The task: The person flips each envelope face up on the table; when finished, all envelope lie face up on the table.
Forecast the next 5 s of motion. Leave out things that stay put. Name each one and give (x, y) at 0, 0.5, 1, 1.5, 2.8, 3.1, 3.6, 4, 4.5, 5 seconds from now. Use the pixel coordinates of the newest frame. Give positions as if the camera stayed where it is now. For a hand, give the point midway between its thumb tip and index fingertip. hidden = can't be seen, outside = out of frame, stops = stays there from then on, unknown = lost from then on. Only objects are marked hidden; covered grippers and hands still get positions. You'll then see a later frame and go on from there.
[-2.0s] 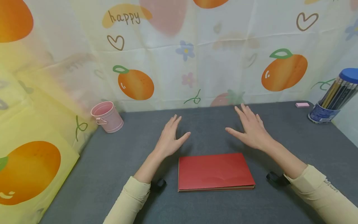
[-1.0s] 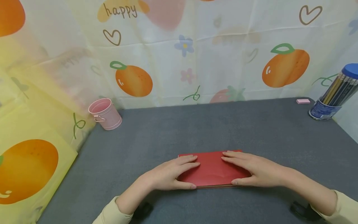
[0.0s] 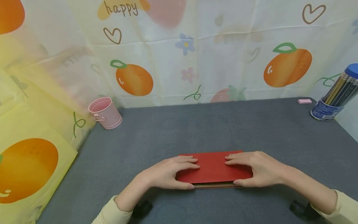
red envelope: (214, 167) (213, 160) (212, 149) (209, 144) (182, 124) (170, 124) (157, 123) (152, 122) (149, 124) (149, 124)
left hand: (193, 177) (187, 166) (182, 152) (177, 149) (151, 131) (139, 129) (128, 129) (123, 130) (121, 130) (117, 128)
right hand: (225, 172) (227, 161) (230, 148) (229, 146) (203, 126) (192, 125) (178, 125) (171, 123) stops

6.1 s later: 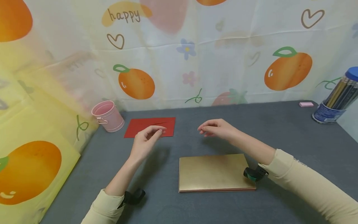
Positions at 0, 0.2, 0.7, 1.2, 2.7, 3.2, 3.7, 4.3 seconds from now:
gold envelope: (215, 172) (215, 172) (215, 172) (215, 172) (216, 170) (217, 163) (215, 158) (215, 156)
left hand: (161, 130) (173, 139) (191, 165) (194, 177) (191, 179) (185, 167) (180, 161) (177, 166)
right hand: (197, 129) (206, 137) (217, 160) (222, 174) (228, 174) (233, 161) (235, 156) (234, 158)

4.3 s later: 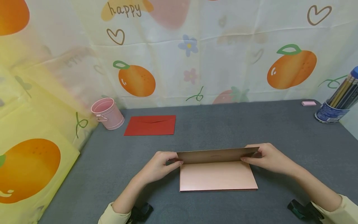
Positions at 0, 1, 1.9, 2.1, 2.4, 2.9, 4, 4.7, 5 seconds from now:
gold envelope: (216, 156) (212, 146) (207, 127) (206, 125) (204, 124) stops
left hand: (178, 165) (177, 158) (173, 132) (174, 129) (173, 127) (175, 126) (178, 127) (185, 145) (190, 163)
right hand: (236, 158) (233, 152) (229, 130) (227, 127) (224, 125) (223, 124) (225, 122) (227, 141) (227, 159)

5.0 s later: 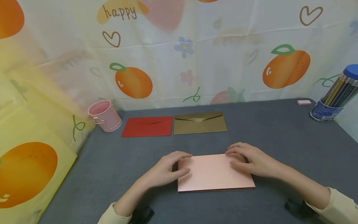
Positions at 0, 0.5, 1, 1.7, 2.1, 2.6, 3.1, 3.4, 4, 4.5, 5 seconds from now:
pink envelope: (214, 172) (214, 172) (214, 172) (214, 171) (214, 167) (214, 161) (215, 157) (214, 157) (214, 156) (213, 150) (220, 137)
left hand: (187, 163) (190, 175) (189, 175) (188, 174) (188, 172) (185, 166) (182, 162) (182, 162) (180, 162) (180, 159) (188, 144)
right hand: (224, 159) (224, 171) (226, 173) (226, 172) (228, 168) (229, 162) (231, 159) (231, 157) (232, 159) (237, 156) (244, 143)

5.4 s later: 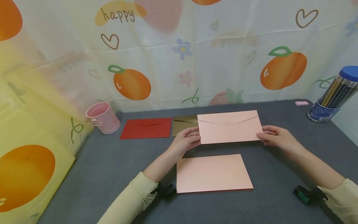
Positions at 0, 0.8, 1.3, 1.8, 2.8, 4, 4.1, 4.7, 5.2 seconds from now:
pink envelope: (230, 128) (251, 119) stops
left hand: (197, 132) (218, 124) (222, 123) (221, 121) (206, 140) (192, 178) stops
right hand: (254, 132) (274, 121) (278, 120) (279, 120) (243, 131) (223, 174) stops

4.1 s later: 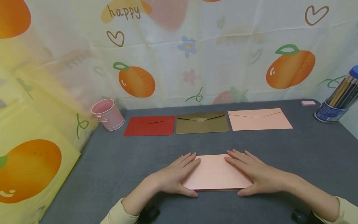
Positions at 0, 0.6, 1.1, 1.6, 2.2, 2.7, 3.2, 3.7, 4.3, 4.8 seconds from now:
pink envelope: (216, 172) (216, 172) (216, 170) (216, 164) (215, 158) (214, 153) (213, 156) (211, 155) (198, 147) (172, 147)
left hand: (195, 176) (195, 175) (195, 174) (193, 168) (189, 162) (187, 156) (186, 155) (181, 155) (166, 143) (142, 138)
right hand: (227, 173) (226, 173) (227, 172) (228, 166) (229, 159) (229, 154) (230, 155) (231, 155) (219, 147) (196, 143)

